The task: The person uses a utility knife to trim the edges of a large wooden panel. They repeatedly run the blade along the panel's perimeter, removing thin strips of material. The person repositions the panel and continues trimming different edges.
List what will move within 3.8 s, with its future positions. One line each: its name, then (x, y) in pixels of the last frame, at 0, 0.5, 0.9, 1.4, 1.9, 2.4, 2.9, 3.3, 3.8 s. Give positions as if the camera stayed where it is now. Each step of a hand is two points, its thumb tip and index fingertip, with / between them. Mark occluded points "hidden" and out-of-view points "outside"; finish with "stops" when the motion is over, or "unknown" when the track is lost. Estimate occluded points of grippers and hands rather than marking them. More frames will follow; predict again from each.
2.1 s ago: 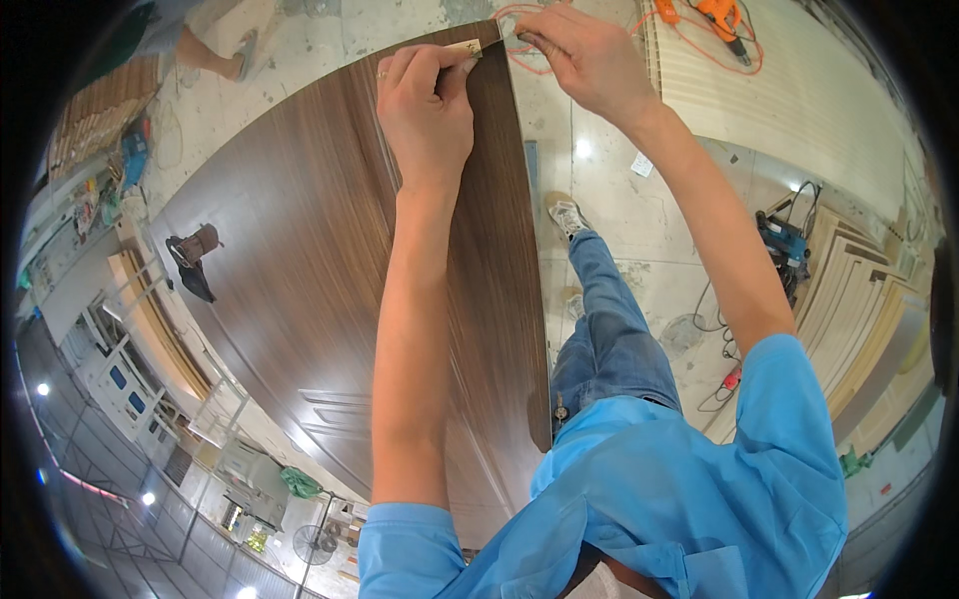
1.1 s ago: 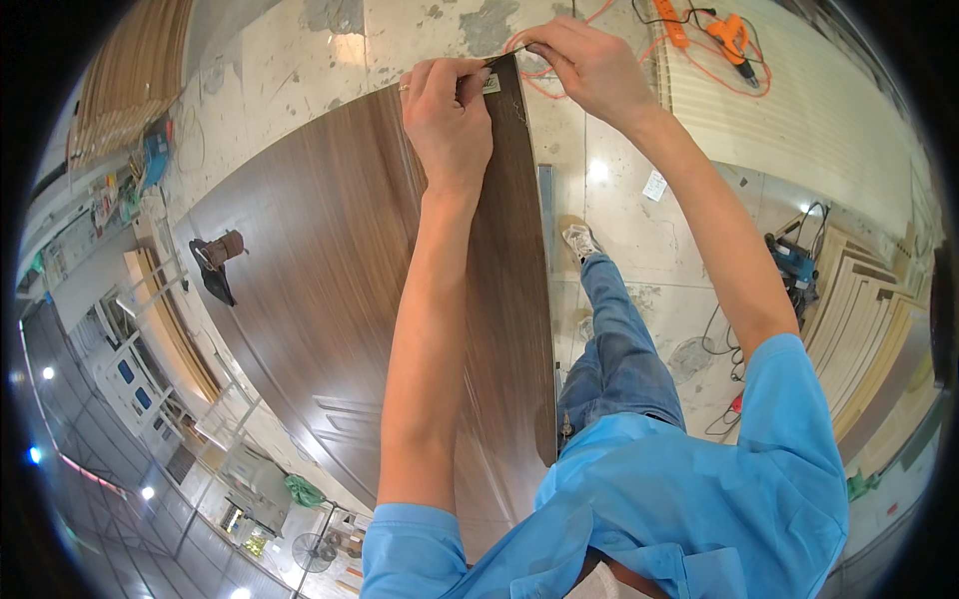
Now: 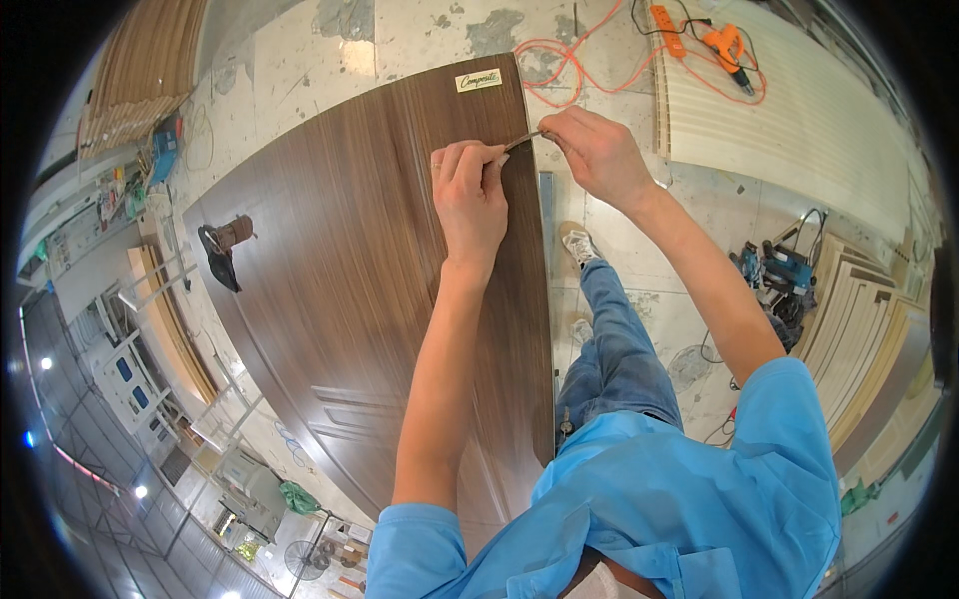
flat metal utility knife blade: (521, 139) (532, 229) (533, 156) (526, 118) (538, 191) (522, 119) (530, 190) (537, 279) (515, 73)
left hand: (498, 156)/(497, 153) (512, 245)/(511, 243) (508, 178)/(507, 167) (507, 125)/(501, 125) (516, 199)/(515, 197) (504, 130)/(501, 124) (513, 203)/(512, 199) (520, 291)/(520, 287) (492, 94)/(497, 86)
right hand: (558, 137)/(546, 127) (570, 227)/(559, 216) (566, 165)/(559, 152) (550, 112)/(547, 105) (565, 184)/(559, 176) (553, 113)/(538, 102) (567, 190)/(552, 181) (570, 282)/(557, 270) (543, 72)/(534, 63)

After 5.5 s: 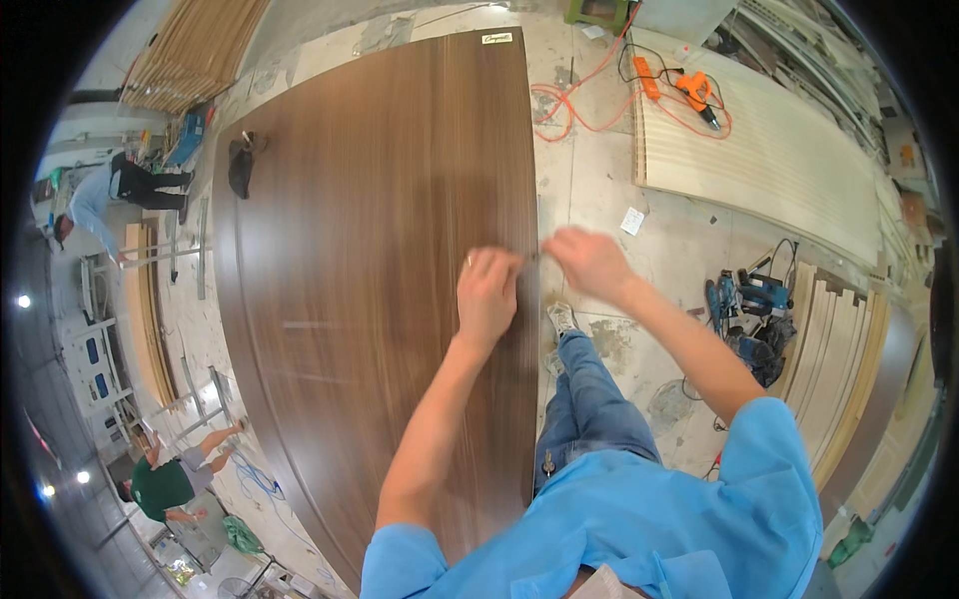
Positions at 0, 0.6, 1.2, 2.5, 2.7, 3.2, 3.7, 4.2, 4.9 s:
flat metal utility knife blade: (533, 256) (521, 88) (528, 227) (528, 460) (525, 460) (583, 467) (636, 412) (591, 431) (667, 391)
left hand: (512, 266)/(515, 264) (507, 92)/(508, 90) (511, 234)/(514, 233) (514, 469)/(505, 458) (537, 462)/(537, 456) (588, 479)/(581, 477) (591, 489)/(578, 478) (594, 502)/(586, 497) (597, 480)/(588, 474)
right hand: (563, 263)/(553, 253) (541, 88)/(536, 83) (553, 225)/(544, 219) (547, 470)/(544, 464) (547, 470)/(545, 465) (593, 485)/(586, 485) (637, 424)/(633, 425) (603, 441)/(602, 441) (671, 411)/(665, 399)

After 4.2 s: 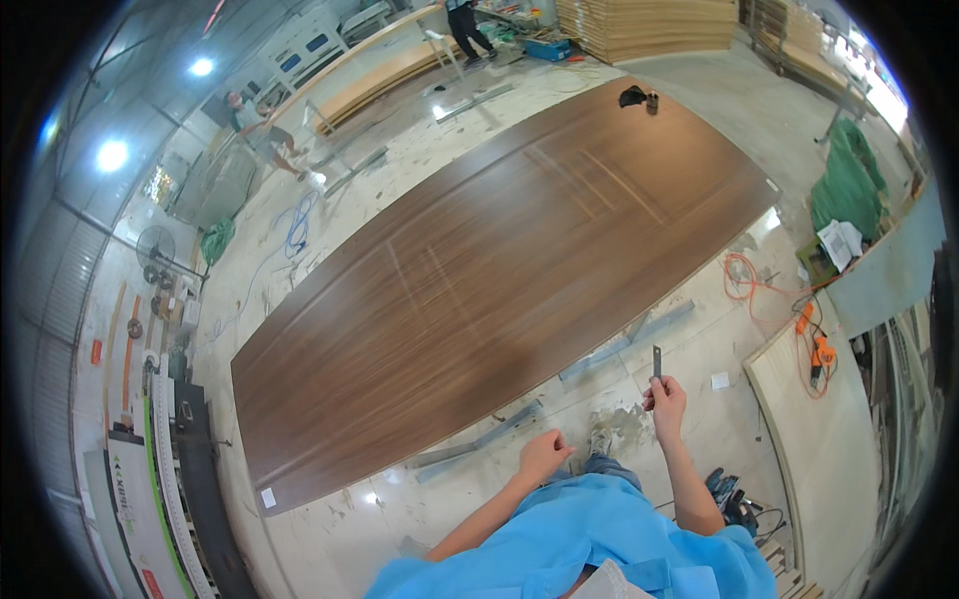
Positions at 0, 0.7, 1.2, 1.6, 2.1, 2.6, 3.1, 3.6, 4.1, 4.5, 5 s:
flat metal utility knife blade: (656, 364) (710, 394) (816, 359) (820, 300) (818, 201) (746, 101) (683, 50) (622, 21) (602, 12) (601, 25) (599, 35)
left hand: (567, 451)/(564, 444) (588, 439)/(585, 430) (749, 369)/(740, 367) (766, 229)/(762, 221) (761, 174)/(755, 169) (756, 116)/(754, 119) (687, 51)/(687, 53) (622, 37)/(623, 41) (579, 4)/(579, 6) (573, 4)/(574, 8) (561, 0)/(565, 4)
right hand: (655, 379)/(650, 384) (702, 410)/(703, 403) (813, 369)/(811, 369) (819, 308)/(816, 311) (821, 206)/(819, 209) (751, 104)/(758, 111) (690, 53)/(693, 58) (628, 21)/(630, 24) (602, 13)/(601, 15) (601, 26)/(601, 28) (597, 35)/(596, 37)

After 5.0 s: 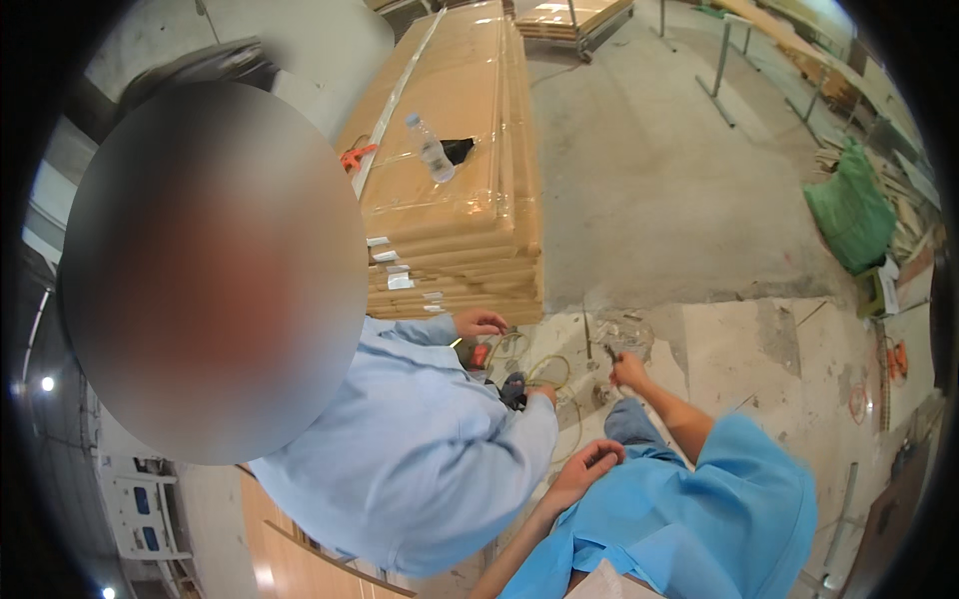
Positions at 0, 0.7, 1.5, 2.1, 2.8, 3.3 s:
flat metal utility knife blade: (611, 353) (666, 436) (599, 500) (688, 465) (837, 395) (891, 350)
clear plastic bottle with green cap: hidden hidden (322, 411) (591, 478) (833, 408) (923, 285)
left hand: (611, 458)/(619, 449) (360, 426)/(360, 426) (327, 409)/(318, 406) (596, 487)/(602, 473) (839, 427)/(846, 400) (922, 306)/(922, 291)
right hand: (614, 364)/(613, 366) (666, 446)/(669, 451) (595, 510)/(600, 509) (680, 474)/(677, 475) (833, 404)/(828, 398) (891, 349)/(887, 347)

